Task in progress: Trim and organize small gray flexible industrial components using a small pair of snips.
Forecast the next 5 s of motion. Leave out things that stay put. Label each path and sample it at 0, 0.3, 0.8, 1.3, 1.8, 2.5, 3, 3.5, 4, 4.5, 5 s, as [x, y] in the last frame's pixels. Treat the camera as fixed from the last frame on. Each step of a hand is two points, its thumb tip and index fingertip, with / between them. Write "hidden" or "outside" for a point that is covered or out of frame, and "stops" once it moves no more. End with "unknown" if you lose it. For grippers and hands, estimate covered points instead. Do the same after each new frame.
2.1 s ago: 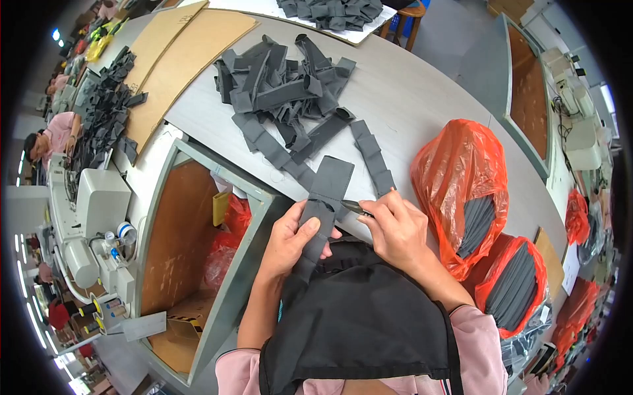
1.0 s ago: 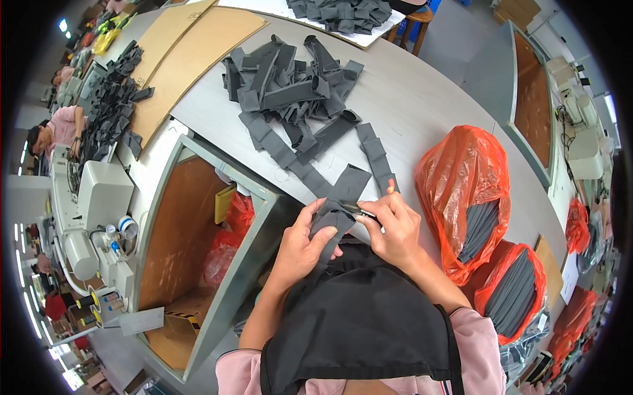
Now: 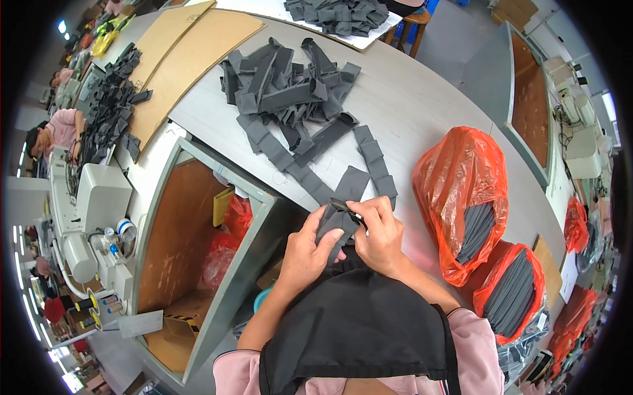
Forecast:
small metal snips with orange cord: [350, 211] [352, 210] [348, 227] [334, 246] [329, 246] [343, 237] [345, 235] [352, 221] [352, 229] [334, 259] [356, 224]
gray looped fabric strip: [337, 219] [336, 219] [303, 193] [295, 185] stops
left hand: [340, 230]/[332, 209] [338, 229]/[332, 209] [295, 182]/[311, 179] [286, 171]/[298, 168] [292, 172]/[303, 169] [281, 166]/[294, 162] [289, 167]/[298, 163] [275, 160]/[301, 162] [272, 161]/[308, 165] [291, 159]/[301, 158] [287, 162]/[298, 163]
right hand: [367, 221]/[353, 205] [359, 216]/[353, 203] [345, 234]/[348, 220] [336, 253]/[334, 239] [332, 251]/[332, 242] [344, 243]/[343, 232] [349, 240]/[351, 229] [345, 234]/[346, 210] [345, 236]/[349, 221] [343, 244]/[332, 241] [348, 230]/[353, 212]

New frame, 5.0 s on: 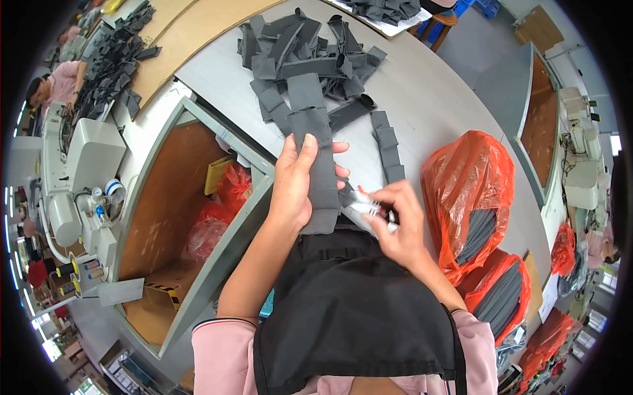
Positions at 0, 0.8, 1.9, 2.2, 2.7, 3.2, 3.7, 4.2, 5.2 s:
small metal snips with orange cord: [374, 209] [369, 207] [345, 212] [373, 205] [394, 160] [373, 166] [370, 199] [372, 201] [365, 203]
gray looped fabric strip: [316, 156] [326, 158] [331, 161] [332, 166] [345, 195] [330, 196] [329, 194] [330, 196] [335, 197]
left hand: [311, 132]/[319, 136] [324, 138]/[333, 144] [328, 148]/[337, 148] [319, 151]/[338, 156] [341, 199]/[339, 184] [339, 199]/[332, 187] [338, 201]/[335, 184] [342, 208]/[337, 187] [343, 207]/[342, 188]
right hand: [363, 214]/[373, 196] [363, 215]/[368, 197] [347, 218]/[351, 207] [368, 212]/[374, 195] [374, 153]/[372, 160] [359, 167]/[359, 161] [366, 206]/[370, 189] [367, 207]/[370, 191] [363, 212]/[365, 195]

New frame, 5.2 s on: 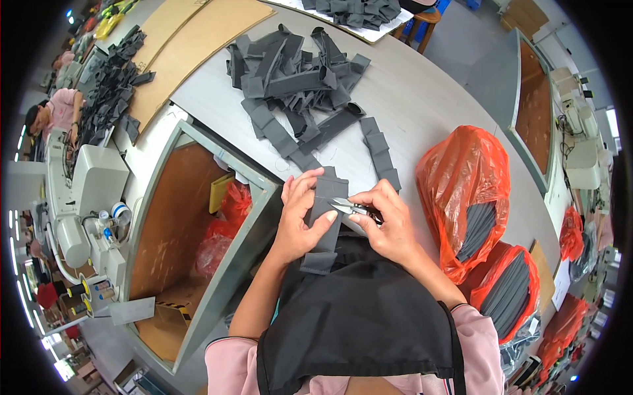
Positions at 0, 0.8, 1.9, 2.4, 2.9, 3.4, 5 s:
small metal snips with orange cord: [356, 208] [369, 210] [363, 170] [349, 186] [353, 202] [353, 197] [340, 216]
gray looped fabric strip: [326, 205] [310, 201] [329, 178] [307, 193] [321, 202] [327, 200] [318, 218]
left hand: [335, 215]/[333, 196] [303, 161]/[312, 173] [336, 184]/[326, 179] [303, 189]/[305, 189] [317, 201]/[319, 197] [326, 200]/[325, 198] [310, 188]/[314, 210]
right hand: [355, 217]/[355, 201] [358, 222]/[360, 195] [351, 170]/[355, 174] [334, 193]/[341, 170] [351, 206]/[353, 190] [355, 203]/[354, 188] [327, 214]/[335, 206]

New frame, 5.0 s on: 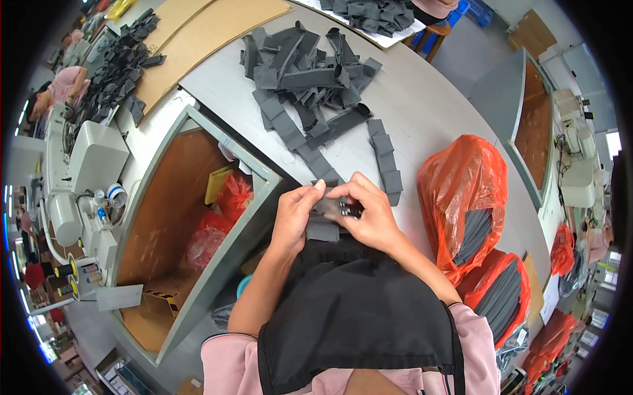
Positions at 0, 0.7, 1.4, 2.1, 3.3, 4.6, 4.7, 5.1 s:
small metal snips with orange cord: [346, 208] [353, 209] [355, 211] [363, 212] [359, 213] [354, 221] [355, 218] [360, 212]
gray looped fabric strip: [323, 210] [323, 200] [314, 197] [324, 198] stops
left hand: [317, 180]/[320, 202] [315, 182]/[324, 193] [309, 175]/[318, 186] [318, 180]/[315, 202] [323, 177]/[323, 195] [328, 181]/[326, 203] [328, 178]/[325, 200] [321, 175]/[327, 192]
right hand: [333, 206]/[342, 198] [356, 212]/[358, 196] [354, 218]/[359, 207] [352, 219]/[354, 213] [357, 219]/[363, 209] [346, 228]/[357, 216] [350, 226]/[361, 215] [348, 214]/[355, 205]

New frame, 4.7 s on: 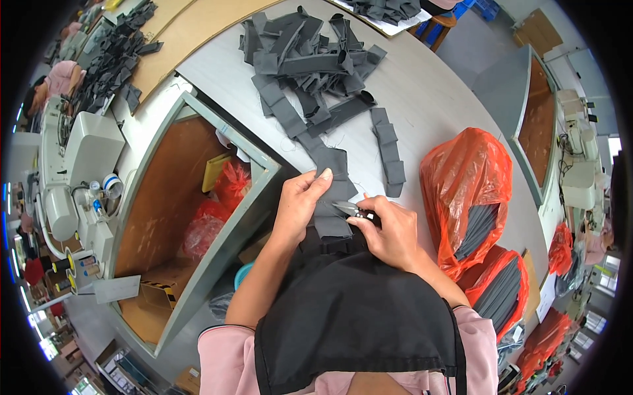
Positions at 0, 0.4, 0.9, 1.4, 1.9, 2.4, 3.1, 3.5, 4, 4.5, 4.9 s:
small metal snips with orange cord: [357, 211] [363, 205] [389, 178] [396, 184] [402, 184] [378, 178] [392, 174] [420, 182] [358, 203] [355, 173] [330, 169]
gray looped fabric strip: [332, 194] [328, 195] [305, 180] [346, 167] [355, 150] [417, 134] [421, 153] stops
gray looped fabric strip: [389, 150] [389, 150] [389, 150] [389, 150] [389, 150] [369, 174] [363, 158] [401, 151] stops
gray looped fabric strip: [315, 147] [315, 147] [315, 147] [315, 147] [315, 147] [315, 147] [315, 147] [315, 147] [332, 170] [322, 175] [298, 175]
left hand: [329, 168]/[326, 191] [323, 165]/[328, 182] [278, 156]/[296, 163] [316, 140]/[332, 150] [327, 121]/[343, 132] [416, 136]/[423, 135] [372, 174]/[366, 159] [325, 169]/[318, 152] [317, 158]/[288, 134] [317, 191]/[299, 168] [303, 193]/[267, 168]
right hand: [352, 219]/[364, 208] [351, 207]/[357, 198] [378, 173]/[370, 175] [411, 147]/[421, 136] [415, 153]/[430, 141] [371, 181]/[382, 175] [371, 179]/[376, 181] [421, 174]/[418, 170] [351, 204]/[344, 206] [346, 173]/[343, 172] [330, 174]/[330, 163]

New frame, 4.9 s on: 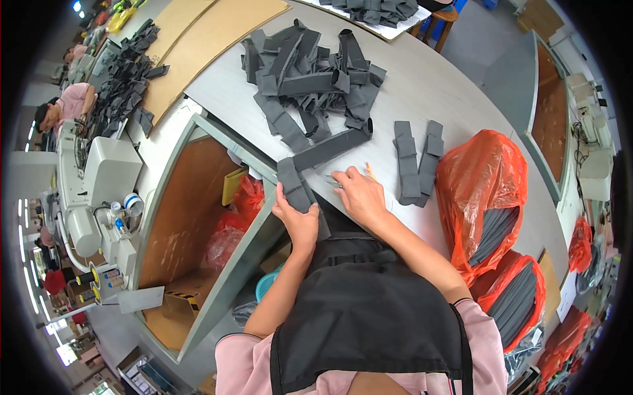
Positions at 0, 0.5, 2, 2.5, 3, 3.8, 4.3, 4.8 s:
small metal snips with orange cord: [338, 183] [317, 178] [339, 188] [329, 193] [319, 198] [320, 215] [343, 181] [348, 172]
gray looped fabric strip: [301, 196] [305, 198] [310, 195] [289, 200] [302, 196] [311, 200] [320, 190] [328, 202]
left hand: [314, 207]/[278, 185] [318, 209]/[284, 186] [300, 192]/[294, 179] [284, 200]/[277, 190] [300, 195]/[282, 190] [289, 198]/[308, 185] [325, 200]/[308, 171] [312, 187]/[323, 188]
right hand: [339, 188]/[338, 177] [325, 182]/[318, 175] [325, 195]/[325, 178] [316, 180]/[316, 170] [303, 204]/[314, 178] [333, 204]/[303, 198] [323, 191]/[331, 185] [346, 195]/[339, 185]

